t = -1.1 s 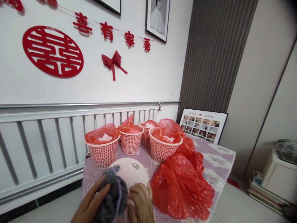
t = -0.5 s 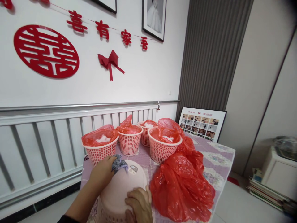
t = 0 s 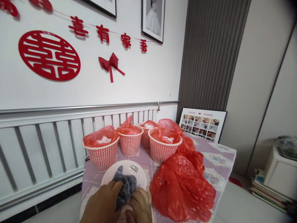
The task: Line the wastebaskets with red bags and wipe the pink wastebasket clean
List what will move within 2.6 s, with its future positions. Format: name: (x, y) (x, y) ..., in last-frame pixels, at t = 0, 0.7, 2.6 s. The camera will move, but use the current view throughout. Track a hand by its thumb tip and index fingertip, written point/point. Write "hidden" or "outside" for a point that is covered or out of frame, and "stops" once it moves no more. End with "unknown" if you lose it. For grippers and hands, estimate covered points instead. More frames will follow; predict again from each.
gray-blue cleaning cloth: (124, 186) (133, 165) (127, 193)
left hand: (115, 205)/(121, 185) (124, 169)/(131, 161) (140, 204)/(141, 199)
right hand: (128, 210)/(127, 199) (126, 210)/(125, 201) (121, 165)/(118, 163)

